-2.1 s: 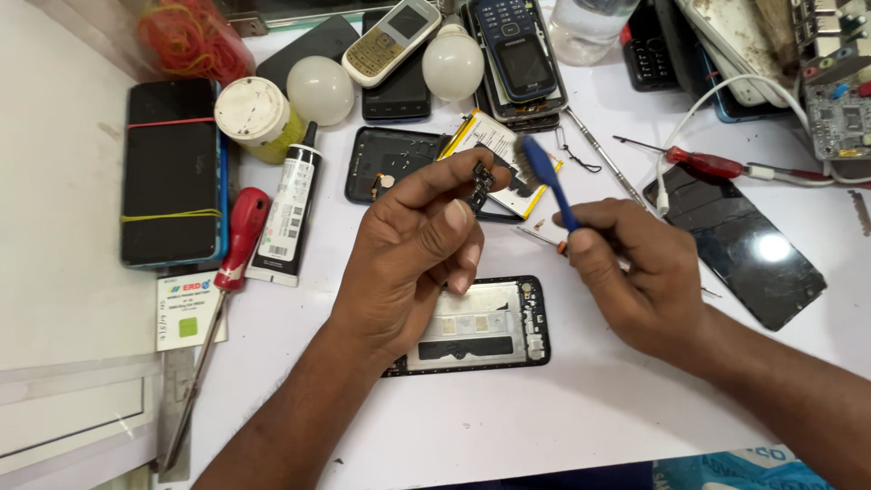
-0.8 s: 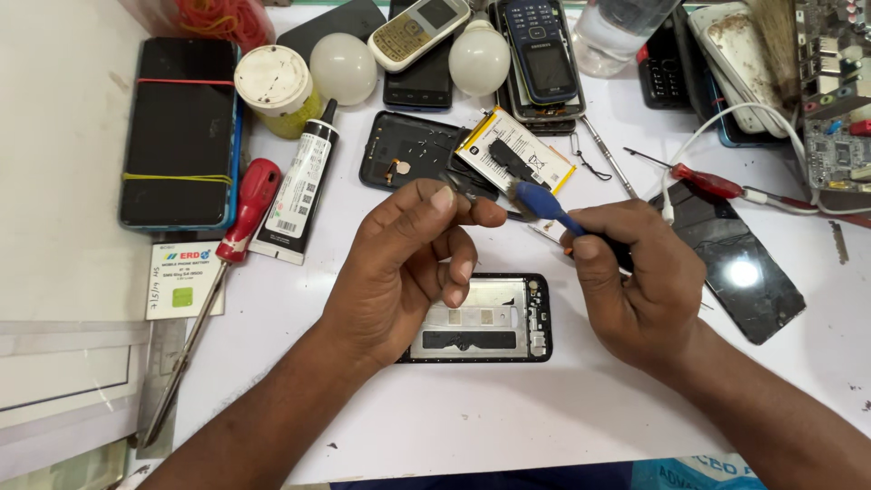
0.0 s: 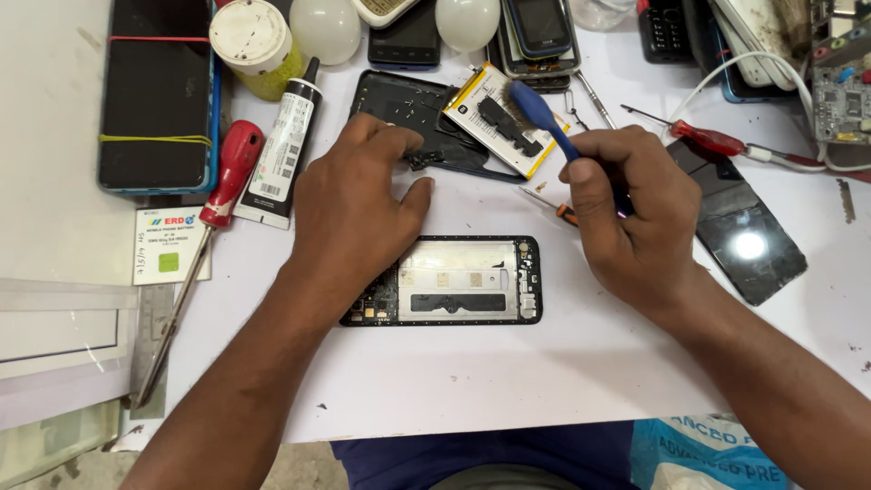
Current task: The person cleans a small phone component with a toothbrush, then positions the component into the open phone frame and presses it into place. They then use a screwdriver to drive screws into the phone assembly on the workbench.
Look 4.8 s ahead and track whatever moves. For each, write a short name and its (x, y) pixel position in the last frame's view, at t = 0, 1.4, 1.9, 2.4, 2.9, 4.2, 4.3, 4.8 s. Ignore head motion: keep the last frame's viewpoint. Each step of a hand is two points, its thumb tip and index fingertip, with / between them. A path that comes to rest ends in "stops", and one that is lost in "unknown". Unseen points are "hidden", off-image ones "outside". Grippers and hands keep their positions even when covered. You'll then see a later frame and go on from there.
blue toothbrush: (563, 142) (494, 101) (559, 76) (561, 72) (538, 96) (499, 113) (498, 116) (503, 110)
small phone circuit board: (423, 159) (440, 162) (493, 140) (497, 131) (479, 131) (457, 74) (454, 73) (467, 76)
left hand: (434, 179)/(424, 142) (429, 187)/(448, 118) (489, 158)/(505, 95) (489, 149)/(506, 95) (474, 147)/(486, 95) (455, 104)/(455, 56) (453, 98)/(451, 54) (465, 109)/(468, 59)
right hand: (581, 156)/(580, 147) (471, 134)/(458, 154) (515, 119)/(504, 137) (526, 103)/(519, 133) (508, 132)/(500, 142) (503, 118)/(498, 115) (503, 119)/(495, 119) (505, 114)/(500, 112)

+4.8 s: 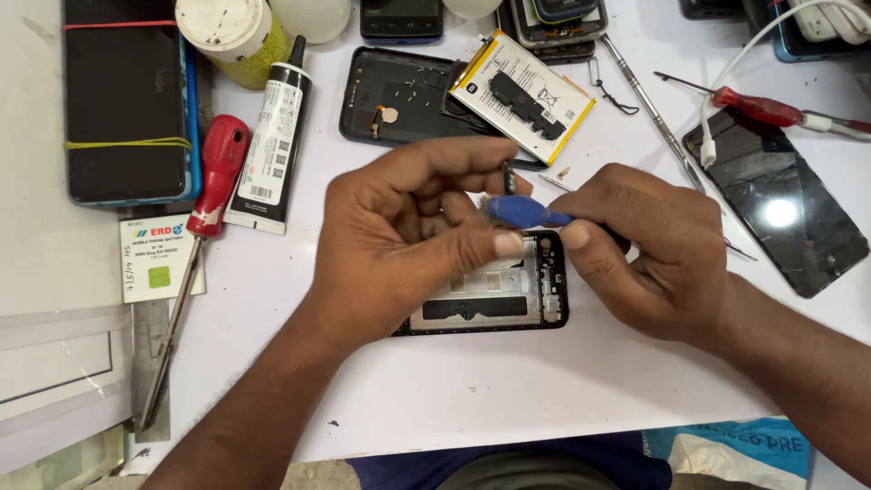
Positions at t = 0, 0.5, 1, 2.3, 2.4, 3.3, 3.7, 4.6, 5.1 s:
blue toothbrush: (558, 218) (551, 208) (537, 224) (533, 221) (542, 221) (556, 185) (560, 179) (540, 222) (534, 234)
small phone circuit board: (508, 185) (474, 176) (498, 194) (458, 191) (465, 190) (472, 205) (475, 198) (466, 181) (504, 199)
left hand: (507, 242)/(505, 153) (474, 218)/(468, 132) (492, 252)/(492, 176) (461, 234)/(456, 153) (464, 234)/(462, 148) (463, 242)/(482, 165) (467, 237)/(482, 159) (463, 227)/(465, 148) (502, 254)/(500, 176)
right hand: (564, 228)/(553, 216) (554, 219)/(549, 206) (539, 232)/(536, 216) (537, 235)/(535, 219) (545, 234)/(542, 219) (554, 201)/(557, 184) (558, 195)/(566, 177) (554, 235)/(533, 215) (542, 247)/(526, 227)

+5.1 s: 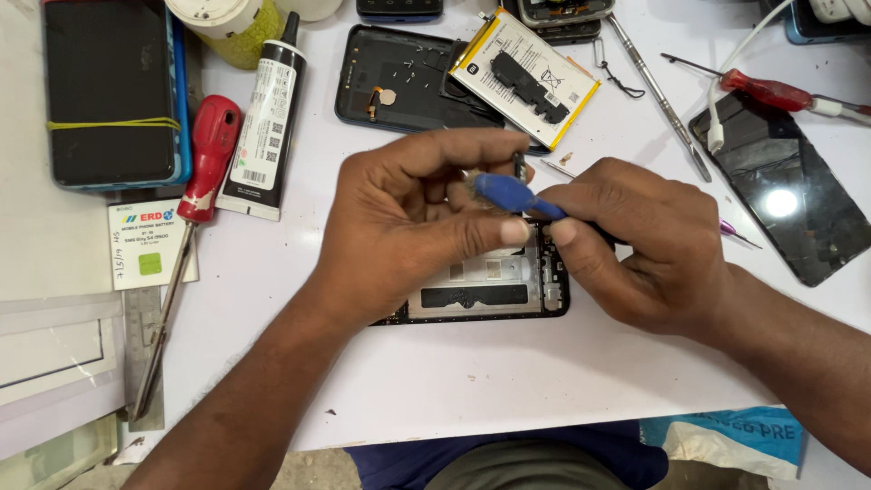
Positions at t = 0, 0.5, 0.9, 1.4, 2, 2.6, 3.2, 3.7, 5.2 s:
blue toothbrush: (548, 210) (555, 208) (531, 217) (532, 219) (531, 223) (548, 220) (550, 185) (547, 180) (539, 190)
small phone circuit board: (519, 171) (482, 168) (504, 190) (450, 176) (504, 191) (487, 175) (508, 212) (470, 196) (481, 199)
left hand: (516, 230)/(514, 147) (477, 222)/(469, 139) (496, 252)/(501, 171) (450, 225)/(443, 151) (493, 244)/(494, 170) (479, 232)/(475, 151) (492, 248)/(508, 173) (461, 232)/(477, 164) (478, 230)/(484, 162)
right hand: (557, 224)/(540, 203) (563, 219)/(546, 199) (536, 228)/(526, 204) (542, 230)/(526, 210) (536, 233)/(527, 212) (554, 229)/(542, 208) (559, 200)/(549, 178) (552, 193)/(544, 175) (541, 206)/(537, 183)

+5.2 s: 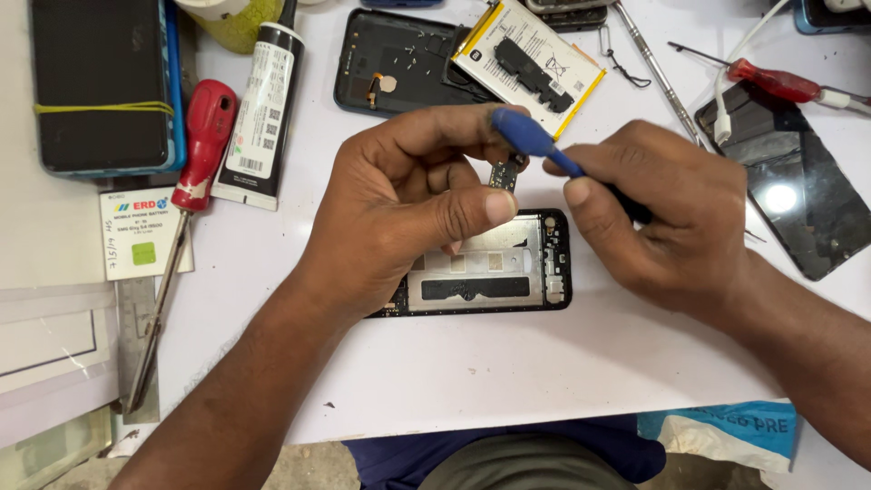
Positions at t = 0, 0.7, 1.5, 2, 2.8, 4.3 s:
blue toothbrush: (566, 163) (563, 183) (574, 182) (569, 190) (566, 181) (582, 147)
small phone circuit board: (506, 170) (506, 131) (492, 123) (541, 153) (522, 131) (523, 169)
left hand: (505, 203)/(509, 131) (497, 193)/(501, 107) (491, 176)/(488, 95) (533, 215)/(535, 127) (510, 200)/(514, 112) (513, 208)/(524, 122)
right hand: (568, 181)/(563, 156) (571, 198)/(558, 173) (583, 194)/(568, 171) (572, 202)/(566, 177) (572, 194)/(562, 169) (589, 165)/(587, 143)

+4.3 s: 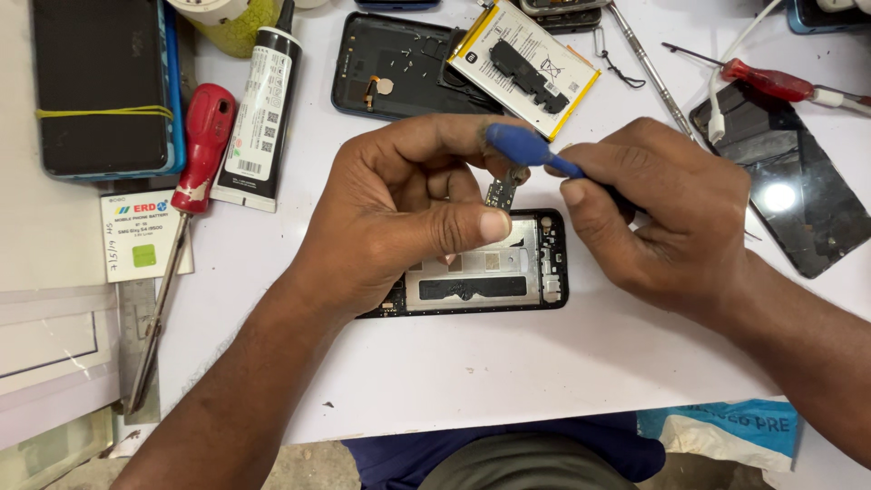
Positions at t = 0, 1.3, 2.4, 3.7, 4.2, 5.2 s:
blue toothbrush: (562, 165) (658, 102) hidden hidden hidden hidden
small phone circuit board: (505, 188) (477, 66) hidden hidden hidden hidden
left hand: (496, 224)/(507, 143) (452, 163)/outside unknown
right hand: (569, 181)/(567, 161) (656, 137)/(647, 107) unknown

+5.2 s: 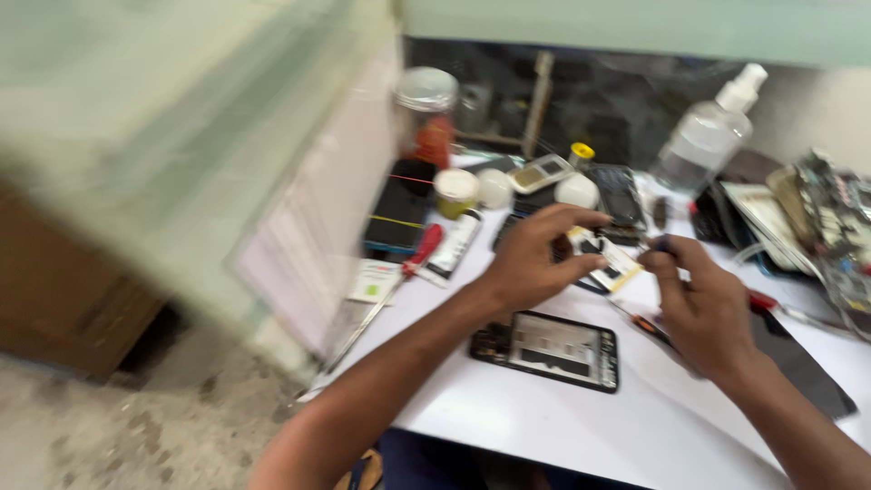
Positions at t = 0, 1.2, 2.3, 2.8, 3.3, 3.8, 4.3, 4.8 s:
blue toothbrush: (663, 246) (555, 243) (578, 246) (534, 257) (546, 269) (538, 267) (548, 253) (553, 274)
small phone circuit board: (595, 246) (511, 227) (530, 234) (483, 245) (499, 253) (485, 241) stops
left hand: (605, 268)/(608, 222) (511, 246)/(521, 210) (528, 253)/(543, 216) (478, 259)/(501, 224) (486, 268)/(510, 229) (476, 256)/(502, 222) stops
right hand: (655, 264)/(655, 254) (567, 253)/(561, 230) (591, 259)/(586, 236) (547, 268)/(540, 243) (556, 285)/(549, 260) (549, 281)/(545, 255) (556, 266)/(555, 241) (557, 285)/(554, 264)

